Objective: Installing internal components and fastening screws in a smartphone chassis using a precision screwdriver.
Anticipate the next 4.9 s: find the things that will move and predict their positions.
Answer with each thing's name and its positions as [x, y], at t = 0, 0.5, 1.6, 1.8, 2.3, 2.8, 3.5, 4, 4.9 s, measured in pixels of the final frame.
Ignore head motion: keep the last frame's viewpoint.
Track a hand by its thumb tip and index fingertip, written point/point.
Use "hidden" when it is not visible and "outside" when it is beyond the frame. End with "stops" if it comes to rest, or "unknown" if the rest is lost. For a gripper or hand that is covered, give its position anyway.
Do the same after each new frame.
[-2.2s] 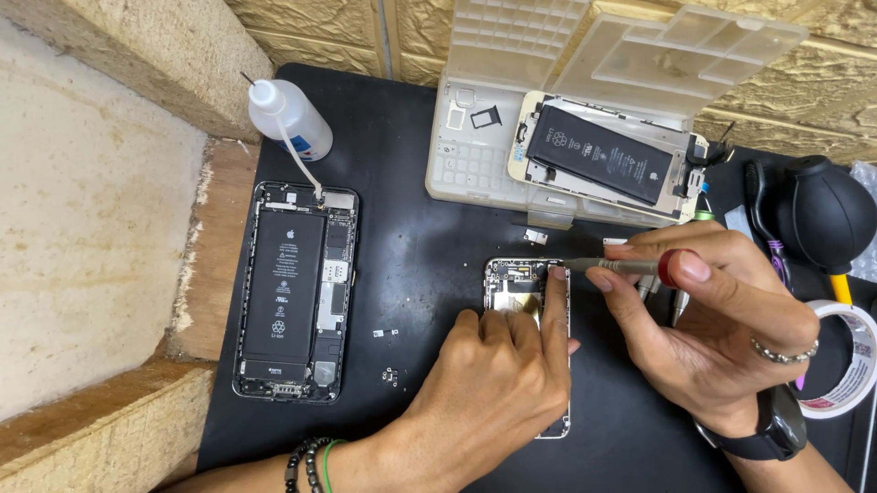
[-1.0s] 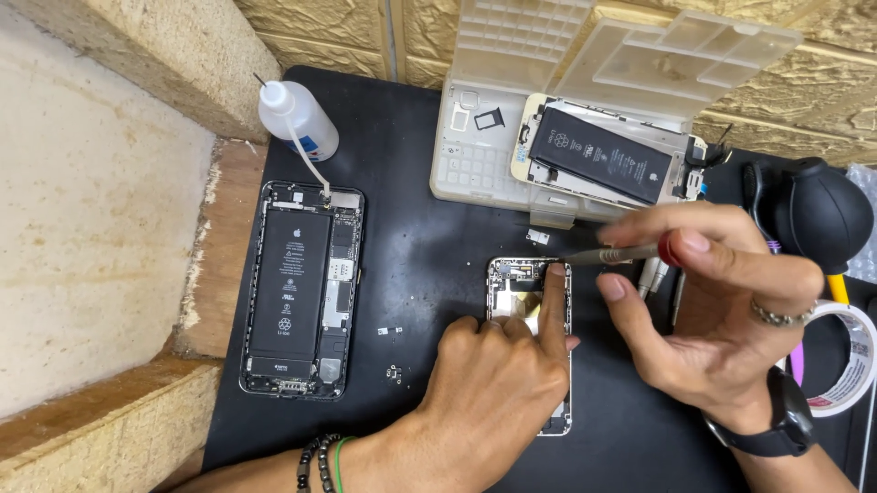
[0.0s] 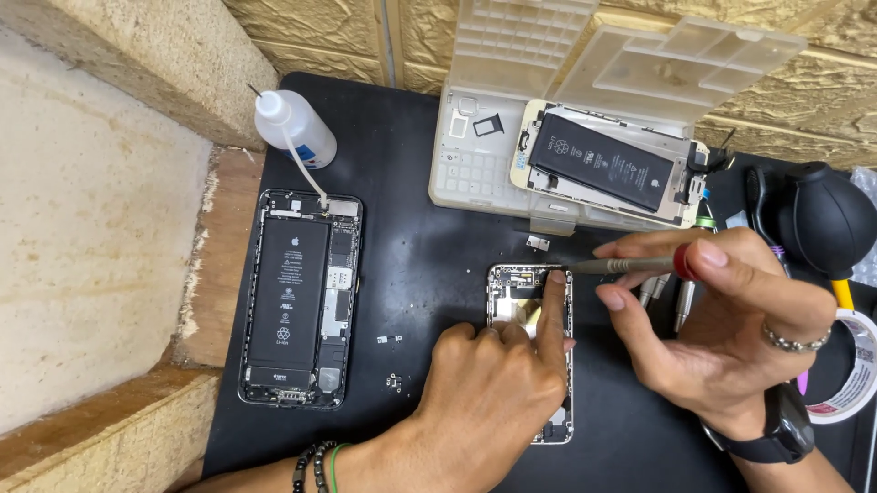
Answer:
silver precision screwdriver with red cap: [630, 266] [653, 256] [673, 240] [696, 232] [681, 235] [672, 234] [645, 295] [647, 298] [646, 278]
left hand: [566, 332]/[554, 272] [562, 324]/[556, 273] [559, 335]/[556, 271] [507, 347]/[554, 268] [506, 333]/[555, 271] [504, 343]/[554, 272] [498, 330]/[551, 269] [503, 327]/[551, 267] [495, 328]/[550, 269]
right hand: [600, 278]/[704, 245] [627, 254]/[748, 241] [658, 230]/[777, 203] [681, 230]/[809, 186] [657, 237]/[778, 197] [652, 237]/[767, 190] [698, 304]/[630, 289] [619, 288]/[646, 307] [608, 287]/[709, 251]

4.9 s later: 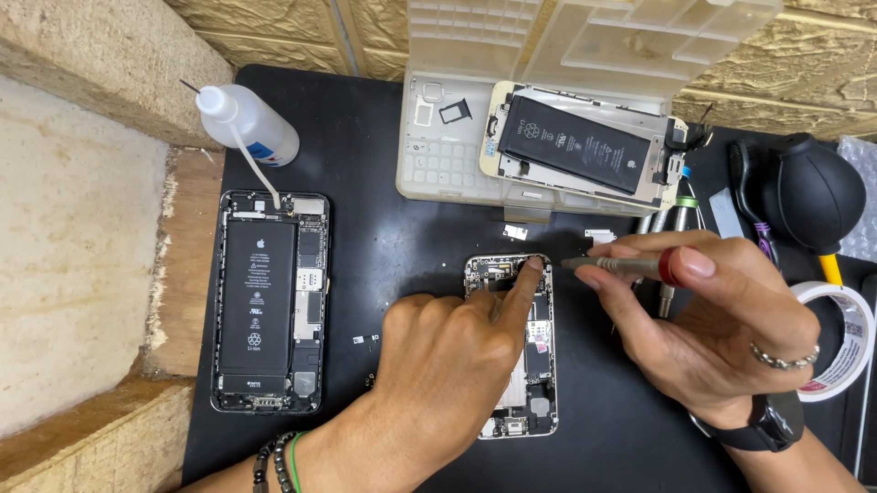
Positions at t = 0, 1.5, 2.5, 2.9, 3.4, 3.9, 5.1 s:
silver precision screwdriver with red cap: [621, 266] [533, 245] [684, 208] [689, 202] [663, 219] [660, 218] [675, 234]
left hand: [474, 322]/[527, 259] [533, 332]/[521, 266] [548, 325]/[533, 269] [543, 276]/[529, 257] [552, 285]/[538, 266] [553, 283]/[541, 283] [522, 274]/[520, 281]
right hand: [585, 275]/[681, 235] [504, 253]/[596, 206] [659, 193]/[816, 167] [683, 189]/[804, 148] [658, 210]/[763, 167] [656, 208]/[760, 165] [653, 220]/[803, 193]

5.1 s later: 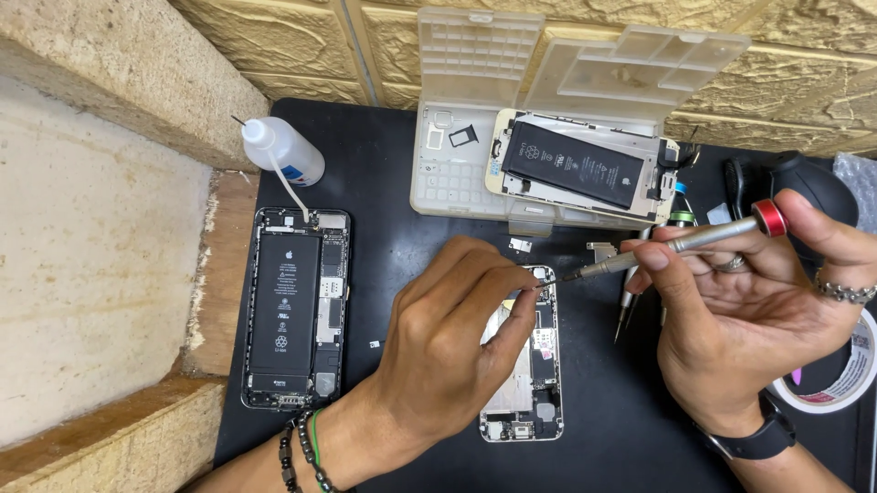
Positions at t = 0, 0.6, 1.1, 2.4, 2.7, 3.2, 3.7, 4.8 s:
silver precision screwdriver with red cap: [674, 246] [674, 254] [674, 255] [667, 257] [665, 258] [682, 230] [656, 239] [642, 251]
left hand: [529, 282]/[527, 288] [532, 282]/[527, 289] [530, 284]/[526, 292] [530, 283]/[529, 289] [531, 285]/[528, 288] [533, 298]/[532, 291] [562, 338]/[539, 276] [566, 333]/[540, 276]
right hand: [654, 234]/[789, 208] [652, 244]/[772, 199] [649, 249]/[776, 203] [639, 247]/[759, 205] [636, 246]/[761, 209] [657, 214]/[787, 180] [629, 220]/[716, 206] [608, 237]/[677, 240]

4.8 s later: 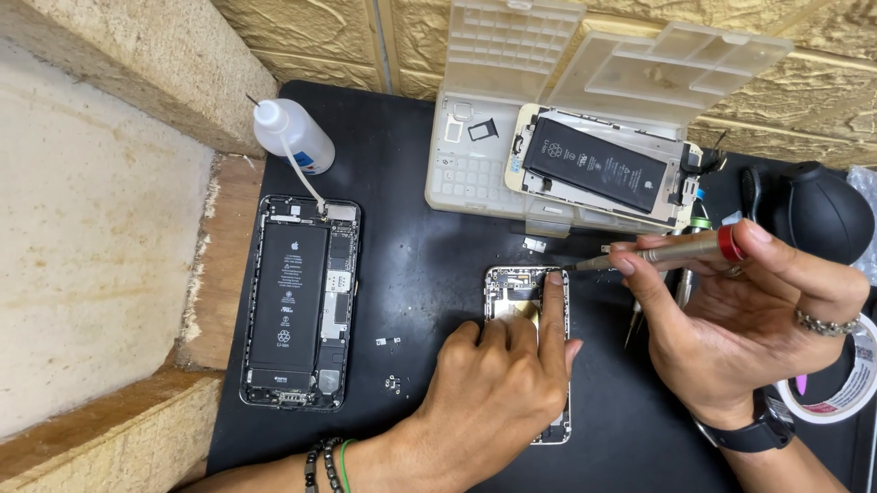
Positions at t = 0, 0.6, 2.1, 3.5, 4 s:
silver precision screwdriver with red cap: [659, 255] [651, 254] [624, 284] [700, 259] [699, 261]
left hand: [577, 335]/[553, 276] [577, 333]/[553, 276] [575, 333]/[552, 274] [564, 292]/[565, 279] [554, 288]/[562, 278]
right hand: [624, 239]/[696, 245] [619, 246]/[725, 236] [607, 319]/[684, 276] [664, 241]/[804, 209] [668, 241]/[803, 210]

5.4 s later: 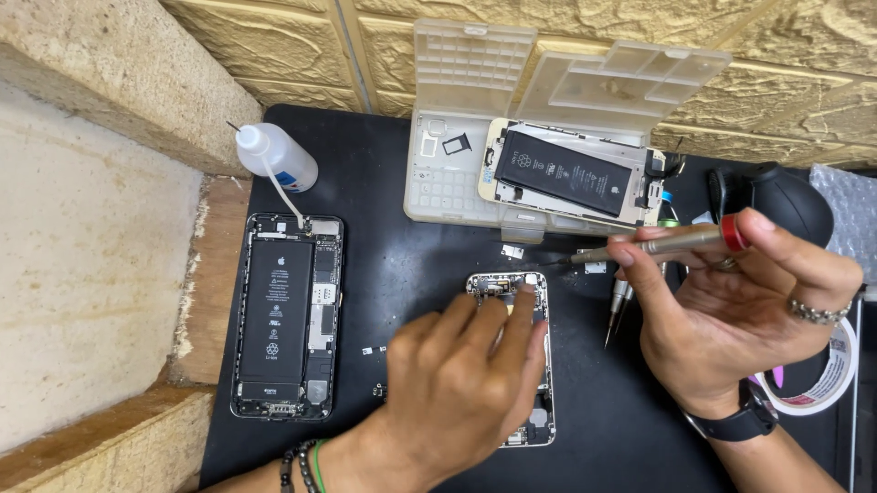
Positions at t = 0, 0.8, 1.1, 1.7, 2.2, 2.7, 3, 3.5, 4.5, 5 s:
silver precision screwdriver with red cap: [654, 246] [613, 280] [605, 281] [584, 277] [572, 269] [574, 267] [571, 267] [550, 279] [574, 260] [584, 257]
right hand: [623, 229]/[732, 225] [671, 271]/[604, 274] [567, 298]/[658, 247] [584, 279]/[631, 272] [570, 272]/[624, 258] [553, 282]/[616, 260] [573, 274]/[611, 257] [523, 282]/[561, 267] [554, 280]/[609, 246] [557, 271]/[630, 244]

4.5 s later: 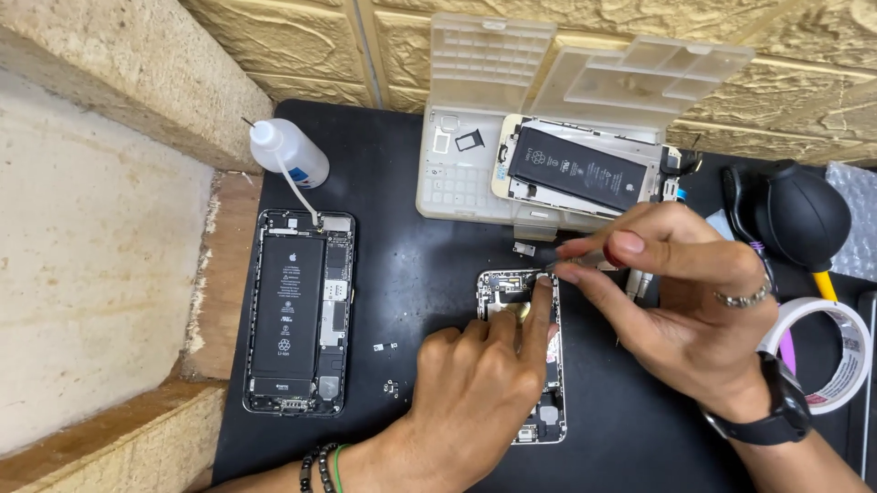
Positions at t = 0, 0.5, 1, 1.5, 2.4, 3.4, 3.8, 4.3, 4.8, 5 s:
silver precision screwdriver with red cap: [588, 260] [597, 257] [614, 253] [671, 221] [679, 234] [678, 236] [687, 234] [684, 238] [692, 248] [689, 249]
left hand: [549, 321]/[541, 282] [546, 321]/[542, 282] [550, 320]/[543, 281] [552, 319]/[544, 281] [535, 327]/[534, 274] [607, 395]/[528, 280] [601, 372]/[535, 279] [506, 303]/[520, 261] [558, 302]/[548, 288] [547, 288]/[543, 291]
right hand: [566, 280]/[624, 247] [569, 271]/[646, 244] [574, 263]/[676, 235] [633, 223]/[767, 178] [650, 230]/[797, 192] [649, 219]/[681, 245] [645, 225]/[784, 193] [650, 231]/[798, 194] [656, 247]/[693, 250] [655, 248]/[690, 252]

